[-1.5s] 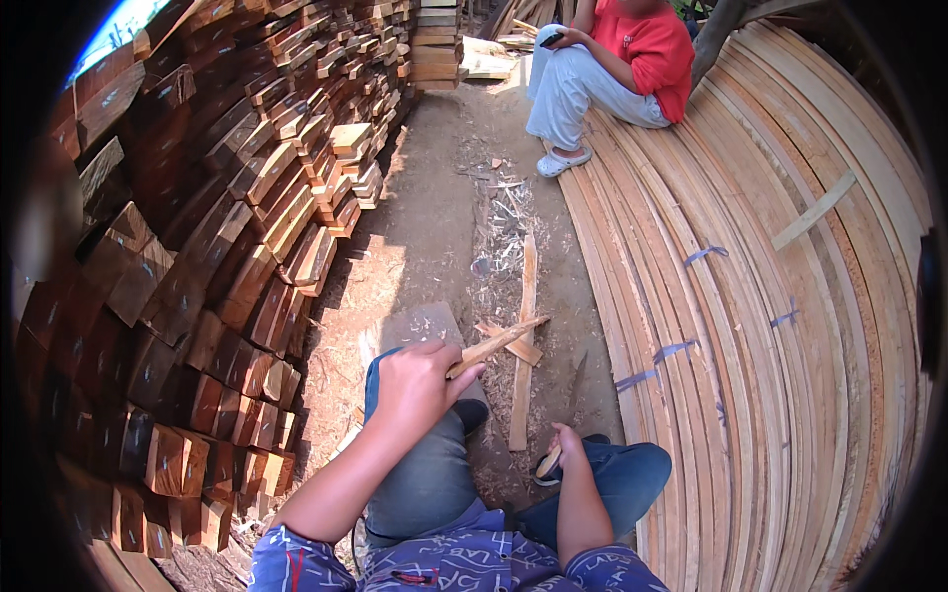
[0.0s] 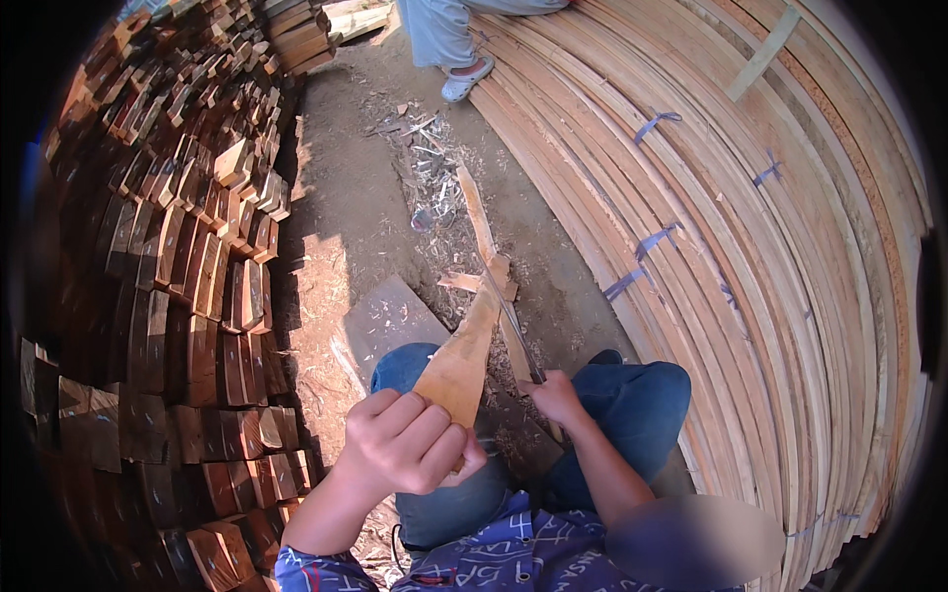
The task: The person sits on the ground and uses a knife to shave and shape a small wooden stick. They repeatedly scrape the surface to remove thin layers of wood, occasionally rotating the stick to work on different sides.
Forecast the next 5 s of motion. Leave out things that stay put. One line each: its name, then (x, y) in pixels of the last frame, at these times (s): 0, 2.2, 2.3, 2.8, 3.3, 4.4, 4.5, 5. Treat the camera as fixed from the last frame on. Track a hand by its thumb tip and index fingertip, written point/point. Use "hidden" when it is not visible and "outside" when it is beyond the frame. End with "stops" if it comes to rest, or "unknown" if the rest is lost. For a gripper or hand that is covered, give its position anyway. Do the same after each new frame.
flat tapered wooden stick: (465, 352) (457, 327) (453, 329) (442, 340) (448, 351) (459, 349) (461, 345) (459, 329)
long steel machete: (510, 315) (473, 299) (417, 308) (429, 294) (418, 285) (482, 304) (483, 305) (468, 258)
left hand: (456, 429)/(431, 447) (412, 431)/(395, 418) (406, 432)/(392, 420) (432, 436)/(392, 413) (438, 444)/(404, 425) (423, 448)/(399, 434) (427, 448)/(404, 433) (428, 447)/(402, 425)
right hand: (523, 384)/(532, 392) (524, 392)/(535, 396) (503, 399)/(520, 405) (492, 393)/(506, 400) (488, 385)/(498, 390) (509, 381)/(518, 386) (510, 381)/(518, 386) (497, 382)/(510, 394)

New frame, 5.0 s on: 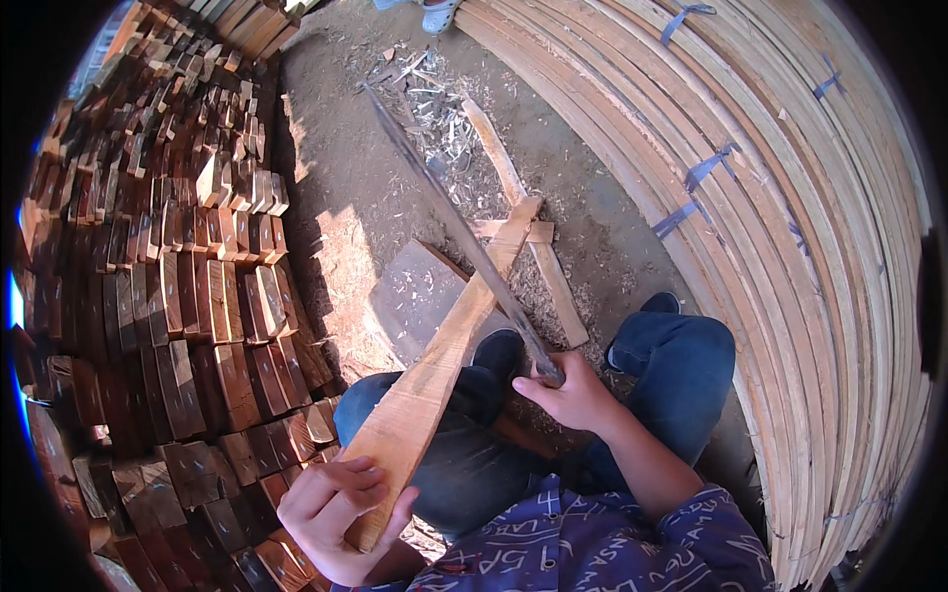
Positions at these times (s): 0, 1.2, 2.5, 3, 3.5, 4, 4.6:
flat tapered wooden stick: (441, 360) (436, 382) (440, 354) (444, 342) (447, 346) (441, 338) (430, 350)
long steel machete: (461, 234) (499, 275) (400, 312) (363, 329) (362, 357) (352, 355) (492, 216)
left hand: (419, 504)/(381, 494) (438, 505)/(401, 505) (385, 471)/(372, 458) (387, 474)/(372, 461) (388, 470)/(377, 464) (370, 466)/(354, 465) (357, 465)/(346, 469)
right hand: (515, 383)/(535, 389) (553, 375)/(568, 370) (516, 374)/(522, 368) (502, 381)/(510, 374) (510, 379)/(519, 370) (500, 380)/(505, 368) (523, 320)/(540, 331)

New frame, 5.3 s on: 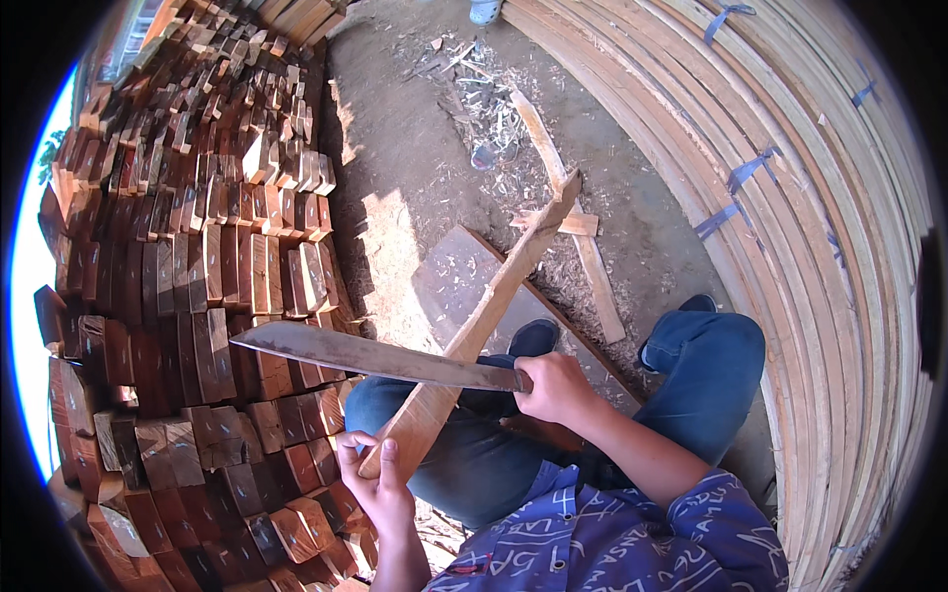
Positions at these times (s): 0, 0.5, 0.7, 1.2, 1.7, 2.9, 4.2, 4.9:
flat tapered wooden stick: (474, 332) (479, 337) (482, 341) (490, 332) (490, 336) (498, 347) (507, 320) (510, 299)
long steel machete: (379, 358) (376, 349) (470, 267) (402, 342) (388, 339) (510, 263) (552, 255) (445, 310)
left hand: (388, 439)/(377, 449) (402, 442)/(390, 451) (408, 446)/(398, 455) (408, 445)/(394, 455) (416, 449)/(403, 458) (458, 455)/(453, 451) (469, 486)/(482, 477) (459, 476)/(465, 474)
right hand: (522, 380)/(529, 374) (515, 378)/(522, 374) (553, 335)/(556, 332) (533, 365)/(541, 360) (525, 373)/(532, 364) (576, 350)/(585, 351) (612, 342)/(619, 341) (569, 364)/(577, 364)

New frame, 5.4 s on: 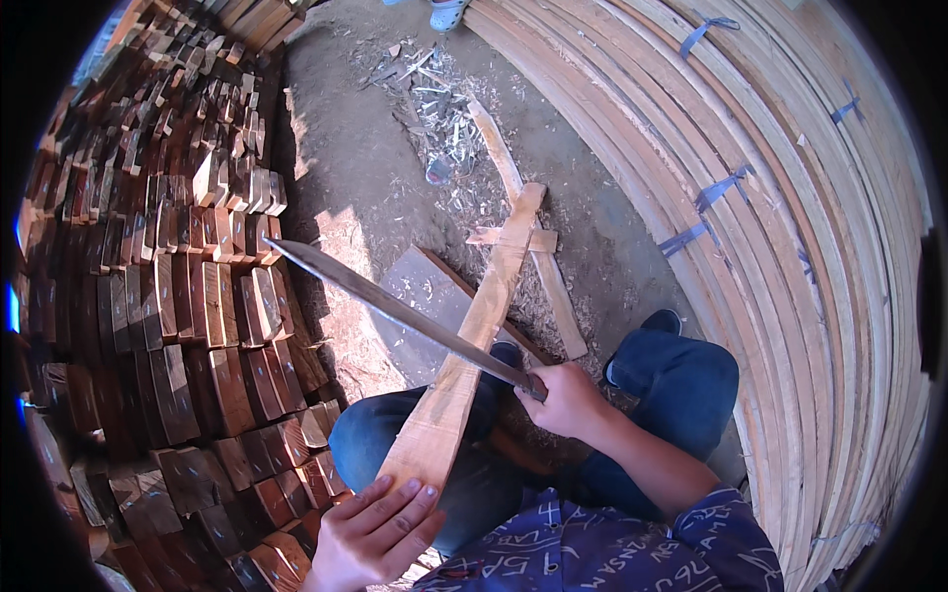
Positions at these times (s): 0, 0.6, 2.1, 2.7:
flat tapered wooden stick: (476, 332) (475, 330) (466, 334) (457, 348)
long steel machete: (397, 311) (340, 390) (361, 376) (440, 296)
left hand: (429, 520)/(435, 517) (423, 521)/(423, 515) (404, 507)/(409, 507) (405, 506)/(409, 504)
right hand: (525, 393)/(534, 389) (514, 408)/(520, 398) (523, 392)/(528, 380) (545, 355)/(551, 351)

